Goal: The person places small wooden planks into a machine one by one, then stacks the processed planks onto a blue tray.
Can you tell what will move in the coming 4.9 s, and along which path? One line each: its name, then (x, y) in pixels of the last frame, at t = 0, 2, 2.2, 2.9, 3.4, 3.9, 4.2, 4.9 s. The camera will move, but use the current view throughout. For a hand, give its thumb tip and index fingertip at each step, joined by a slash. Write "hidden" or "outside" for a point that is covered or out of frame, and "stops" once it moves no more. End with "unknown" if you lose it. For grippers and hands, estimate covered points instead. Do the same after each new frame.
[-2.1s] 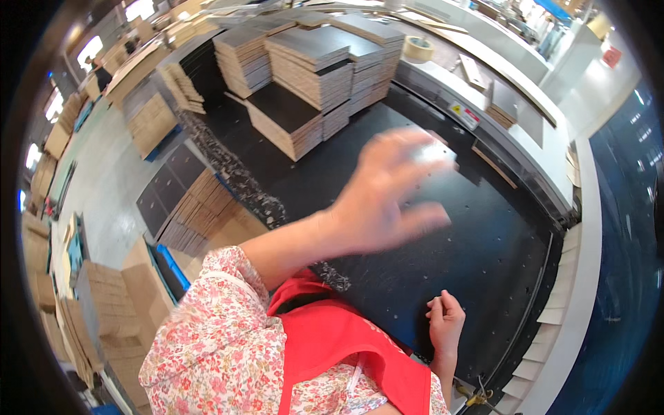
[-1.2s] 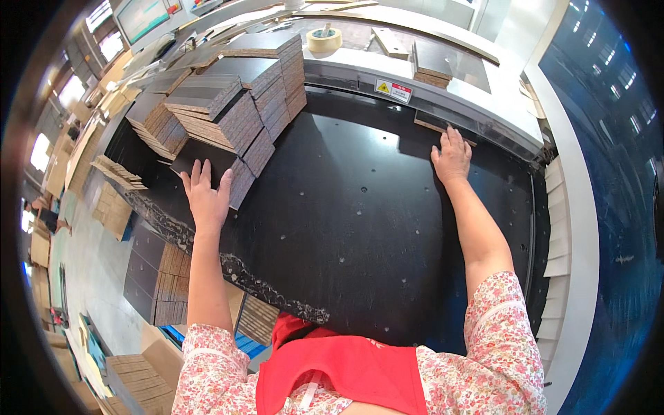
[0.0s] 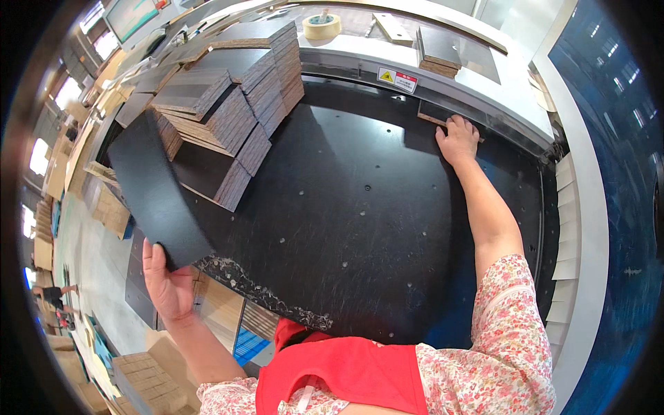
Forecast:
small black laminated plank: (446, 116) (386, 170) (381, 171) (389, 170) (382, 172) (380, 192) (433, 184) (545, 221)
small black laminated plank: (156, 189) (531, 156) (531, 155) (537, 155) (532, 156) (550, 164) (550, 164) hidden
left hand: (154, 250)/(152, 228) (343, 201)/(341, 175) (340, 200)/(338, 175) (348, 201)/(345, 174) (353, 199)/(347, 175) (357, 205)/(356, 179) (352, 197)/(348, 173) (358, 195)/(354, 188)
right hand: (438, 130)/(447, 122) (532, 167)/(530, 167) (514, 160)/(524, 167) (511, 150)/(523, 169) (508, 151)/(525, 164) (369, 212)/(380, 176) (415, 196)/(433, 178) (528, 229)/(560, 209)

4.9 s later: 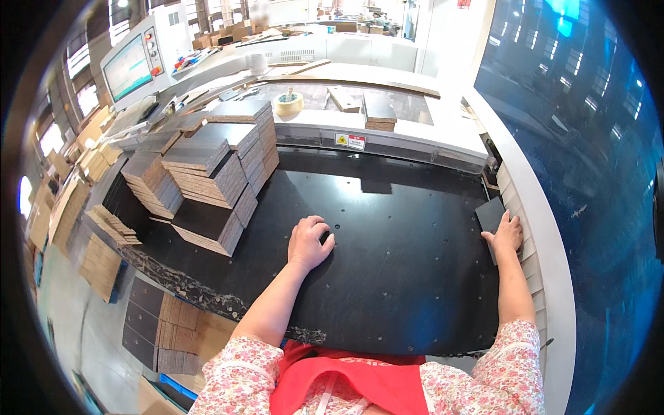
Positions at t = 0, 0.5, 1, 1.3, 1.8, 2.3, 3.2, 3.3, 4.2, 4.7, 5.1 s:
small black laminated plank: (493, 220) (482, 220) (482, 218) (492, 206) (496, 207) (499, 208) (490, 199) (484, 204) (375, 246) (253, 279) (122, 374)
left hand: (331, 237)/(326, 232) (330, 235)/(327, 232) (328, 236)/(325, 233) (331, 235)/(328, 232) (325, 232)/(322, 231) (324, 231)/(321, 230) (324, 232)/(322, 230) (325, 231)/(322, 230) (305, 233)/(310, 228) (227, 302)/(233, 297) (137, 396)/(141, 390)
right hand: (485, 236)/(510, 210) (490, 227)/(489, 226) (493, 227)/(491, 221) (498, 219)/(499, 211) (494, 214)/(500, 213) (496, 217)/(500, 219) (495, 218)/(498, 212) (488, 215)/(489, 209) (391, 235)/(394, 223) (355, 230)/(350, 221) (350, 263)/(346, 257)

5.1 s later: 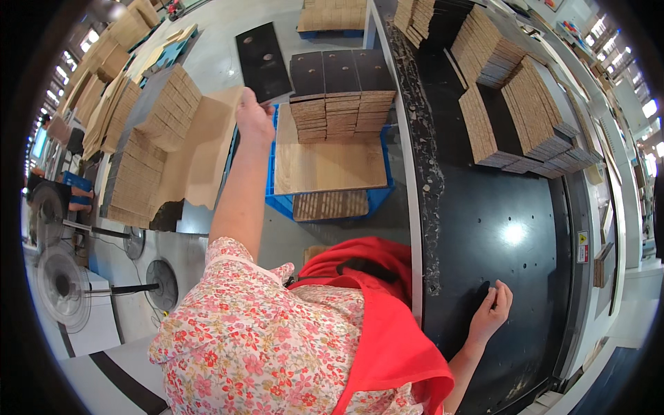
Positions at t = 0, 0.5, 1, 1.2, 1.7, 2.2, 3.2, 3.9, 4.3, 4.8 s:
small black laminated plank: (262, 63) (256, 124) (291, 123) (296, 122) (296, 124) (296, 125) hidden hidden hidden hidden
small black laminated plank: (499, 119) (499, 119) (499, 119) (499, 119) (499, 119) (499, 119) (499, 119) (485, 108) (457, 105) (507, 287)
left hand: (244, 87)/(255, 89) (241, 139)/(249, 142) (284, 134)/(282, 131) (287, 135)/(283, 133) (287, 140)/(283, 137) (287, 139)/(281, 141) (321, 146)/(311, 126) (474, 111)/(466, 115) (420, 110)/(425, 113) (474, 254)/(487, 254)
right hand: (495, 289)/(499, 283) (498, 292)/(501, 286) (509, 299)/(512, 293) (510, 298)/(514, 292) (507, 298)/(511, 293) (504, 296)/(507, 292) (490, 291)/(494, 288) (486, 284)/(490, 282) (487, 282)/(491, 279) (491, 292)/(498, 290)

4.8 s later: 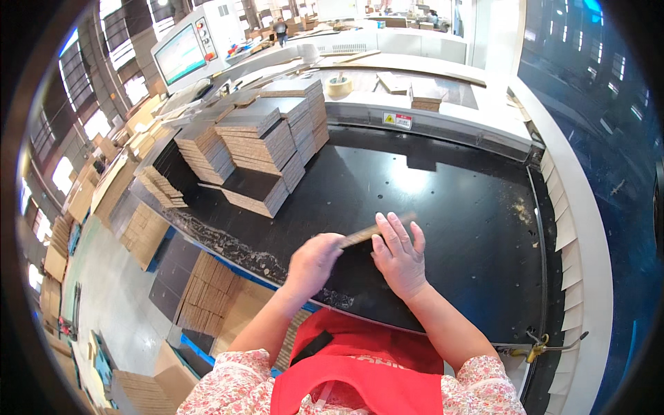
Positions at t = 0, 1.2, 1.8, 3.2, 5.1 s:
small black laminated plank: (373, 229) (450, 230) stops
left hand: (337, 252)/(340, 240) (383, 220)/(379, 210) stops
right hand: (377, 245)/(376, 238) (453, 243)/(450, 237) stops

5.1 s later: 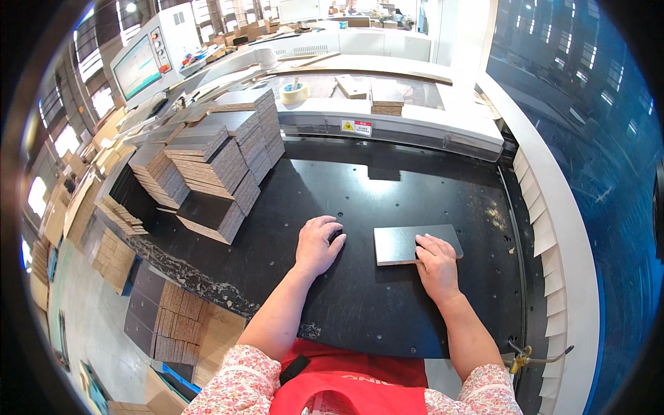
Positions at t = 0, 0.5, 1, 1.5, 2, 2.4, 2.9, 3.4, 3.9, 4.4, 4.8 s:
small black laminated plank: (417, 244) (416, 244) (414, 245) (414, 245) (415, 245) (417, 245) (416, 245) (416, 245) (416, 245) (416, 245) (435, 252)
right hand: (419, 258)/(417, 251) (418, 258)/(416, 252) (416, 256)/(415, 253) (416, 256)/(414, 254) (416, 257)/(414, 253) (418, 257)/(415, 252) (418, 256)/(416, 251) (417, 257)/(415, 251) (417, 257)/(415, 252) (417, 259)/(414, 253) (432, 257)/(432, 247)

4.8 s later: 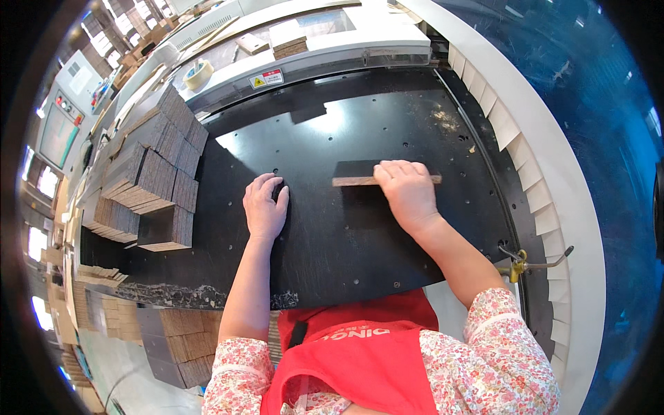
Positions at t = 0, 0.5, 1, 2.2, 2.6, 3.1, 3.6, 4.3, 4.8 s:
small black laminated plank: hidden hidden hidden (334, 86) (307, 136) (295, 165) stops
small black laminated plank: (385, 174) (435, 126) (455, 89) (410, 121) (415, 118) (446, 149) (412, 128) (416, 90) (419, 80)
right hand: (384, 180)/(380, 170) (435, 120)/(436, 122) (460, 94)/(462, 96) (415, 132)/(416, 124) (413, 128)/(413, 119) (444, 152)/(446, 153) (411, 129)/(412, 131) (425, 100)/(422, 98) (433, 84)/(433, 83)

